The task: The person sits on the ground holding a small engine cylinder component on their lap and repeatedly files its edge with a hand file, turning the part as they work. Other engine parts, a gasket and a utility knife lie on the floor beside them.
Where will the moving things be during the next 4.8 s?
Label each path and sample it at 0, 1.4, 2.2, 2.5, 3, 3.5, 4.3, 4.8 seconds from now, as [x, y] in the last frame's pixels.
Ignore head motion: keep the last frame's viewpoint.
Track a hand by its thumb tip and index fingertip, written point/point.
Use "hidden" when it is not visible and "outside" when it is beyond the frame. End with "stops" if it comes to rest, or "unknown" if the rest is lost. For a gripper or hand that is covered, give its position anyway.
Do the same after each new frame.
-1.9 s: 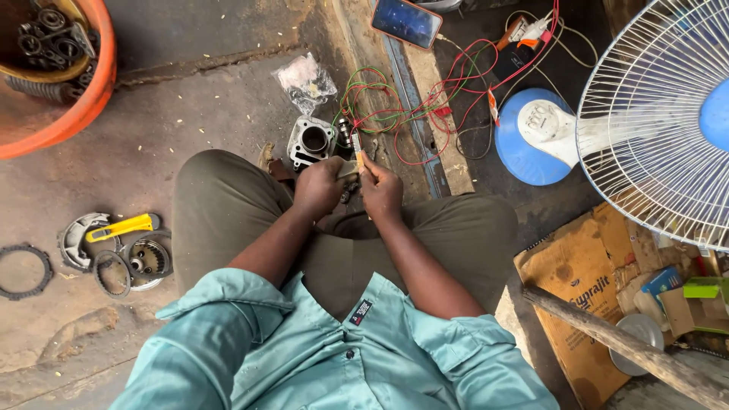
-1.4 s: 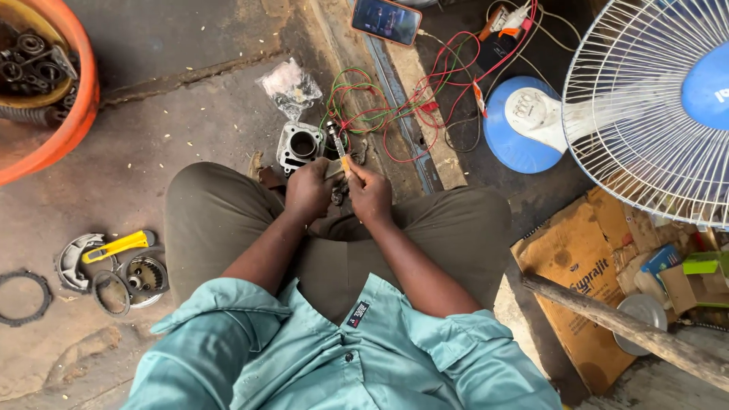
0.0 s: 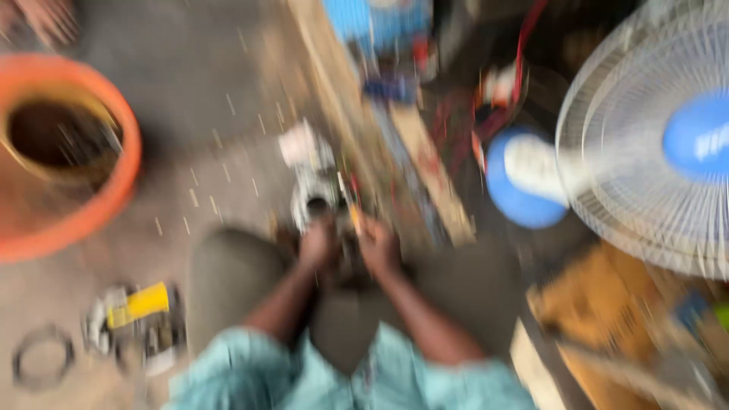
orange-handled hand file: [353, 212] [344, 193] [340, 196] [341, 196] [345, 196] [340, 199] [343, 194] [340, 201]
small grey metal engine part: [339, 225] [332, 201] stops
right hand: [358, 218]/[356, 207] [348, 204]/[348, 187] [346, 204]/[347, 188] stops

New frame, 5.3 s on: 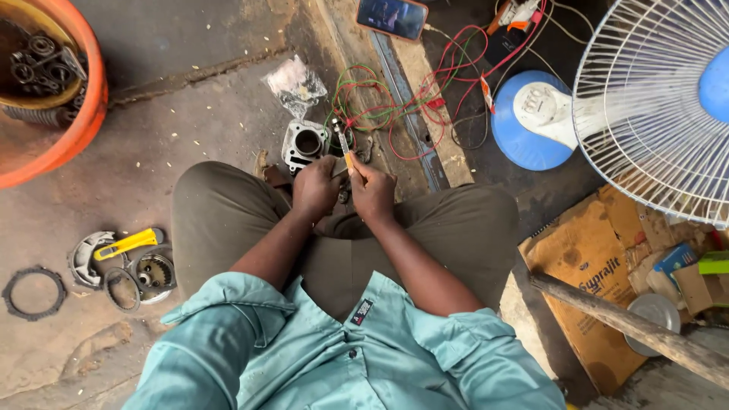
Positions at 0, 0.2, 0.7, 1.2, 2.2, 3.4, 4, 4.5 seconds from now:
right hand: [351, 167]/[352, 150] [359, 166]/[360, 148] [358, 166]/[359, 147] [362, 162]/[360, 143] [353, 168]/[352, 147] [374, 169]/[359, 152] [362, 169]/[363, 146] [358, 168]/[358, 146]

